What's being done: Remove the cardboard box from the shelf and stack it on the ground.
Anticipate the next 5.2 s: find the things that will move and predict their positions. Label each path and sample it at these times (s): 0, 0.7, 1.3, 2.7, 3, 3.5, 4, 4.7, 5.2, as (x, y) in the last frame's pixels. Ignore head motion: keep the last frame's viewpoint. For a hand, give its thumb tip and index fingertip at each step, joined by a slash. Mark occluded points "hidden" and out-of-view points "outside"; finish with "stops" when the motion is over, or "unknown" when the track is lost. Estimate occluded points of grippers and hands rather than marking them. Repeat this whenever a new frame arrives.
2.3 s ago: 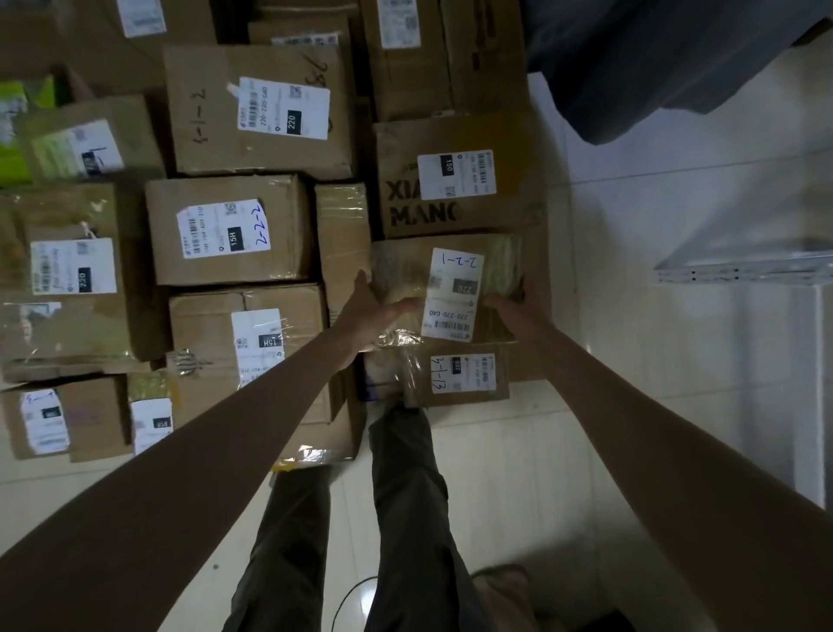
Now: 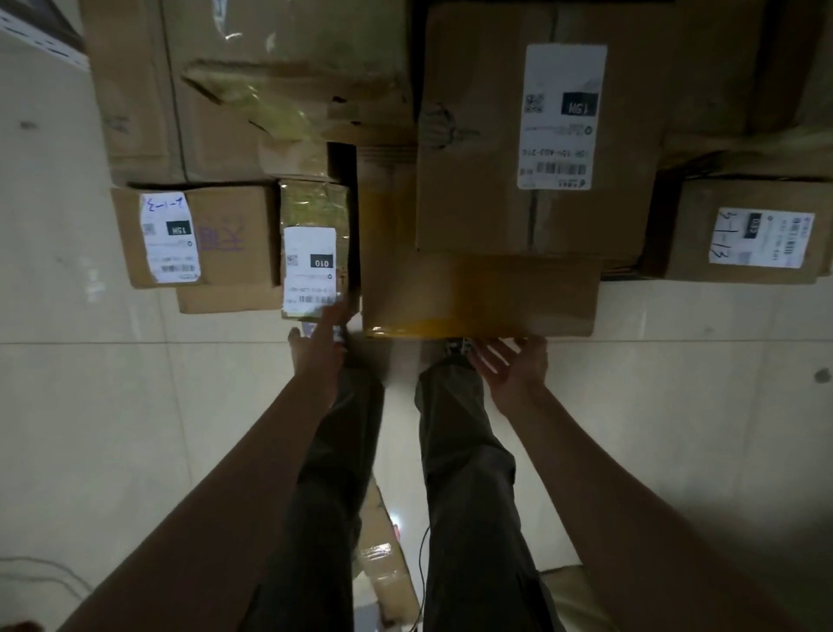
small cardboard box marked 2-1-3: (195, 236) (195, 236) (197, 236) (215, 232) stops
left hand: (344, 304)/(331, 314) (306, 312)/(316, 313) (165, 268)/(151, 244) (133, 217)/(195, 228) (116, 213)/(163, 226) (101, 130)/(140, 134) outside/(12, 104) outside outside
right hand: (524, 327)/(503, 329) (361, 355)/(359, 338) (220, 302)/(225, 288) (274, 281)/(273, 280) (294, 317)/(292, 317) (303, 306)/(296, 305) (173, 240)/(158, 245) outside outside

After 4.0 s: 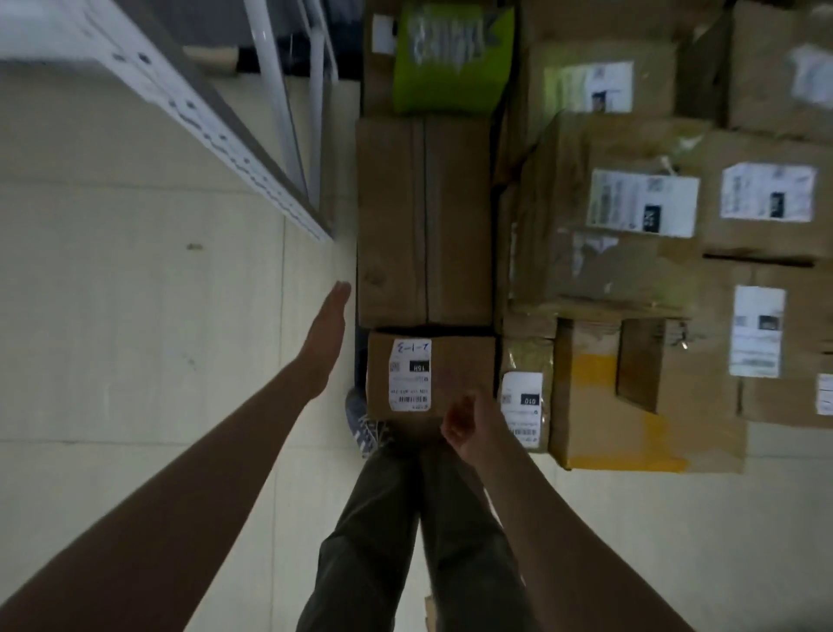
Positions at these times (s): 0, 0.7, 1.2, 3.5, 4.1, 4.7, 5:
left hand: (342, 288)/(340, 282) (405, 163)/(396, 171) (384, 35)/(372, 56) (550, 44)/(552, 97) (581, 68)/(600, 120) (585, 129)/(588, 190) (593, 157)/(610, 189)
right hand: (459, 393)/(456, 399) (484, 203)/(478, 201) (460, 116)/(452, 106) (634, 107)/(627, 88) (689, 269)/(707, 288) (727, 349)/(740, 377) (757, 376)/(737, 382)

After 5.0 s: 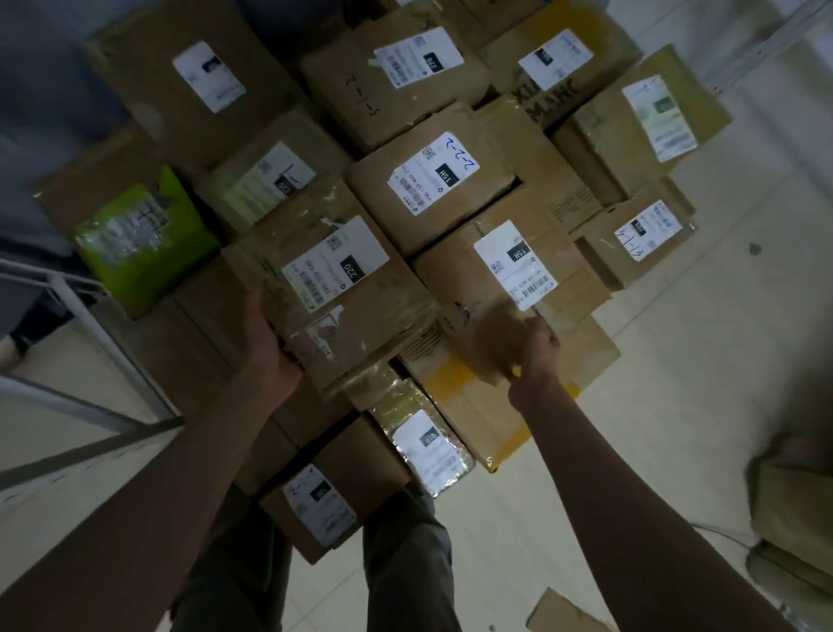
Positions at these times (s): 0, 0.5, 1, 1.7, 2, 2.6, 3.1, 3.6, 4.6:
left hand: (264, 283)/(311, 279) (292, 357)/(325, 355) (460, 549)/(427, 516) outside outside (791, 205)/(746, 218) (642, 234)/(648, 242) (655, 226)/(656, 229) outside
right hand: (530, 318)/(528, 327) (552, 396)/(559, 386) (661, 566)/(634, 551) outside outside (826, 153)/(827, 156) (668, 218)/(657, 223) (668, 177)/(658, 173) outside

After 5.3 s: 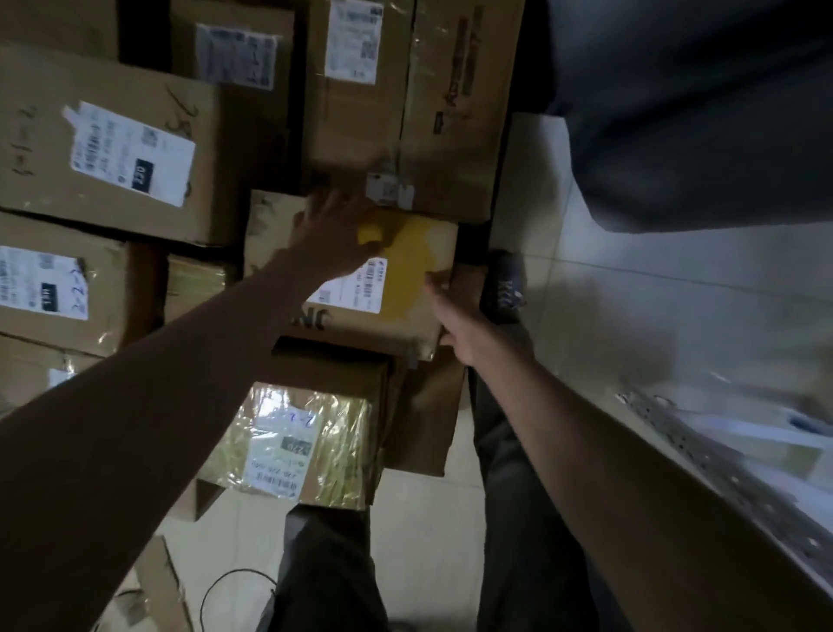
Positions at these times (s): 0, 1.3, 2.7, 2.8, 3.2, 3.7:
left hand: (384, 243)/(369, 190) (403, 155)/(390, 112) (7, 212)/outside (4, 287)/outside (13, 291)/(43, 314) (114, 481)/(160, 471)
right hand: (426, 272)/(434, 278) (480, 131)/(506, 102) (140, 73)/(137, 62) (141, 83)/(134, 68) (167, 112)/(128, 71) (234, 382)/(220, 357)

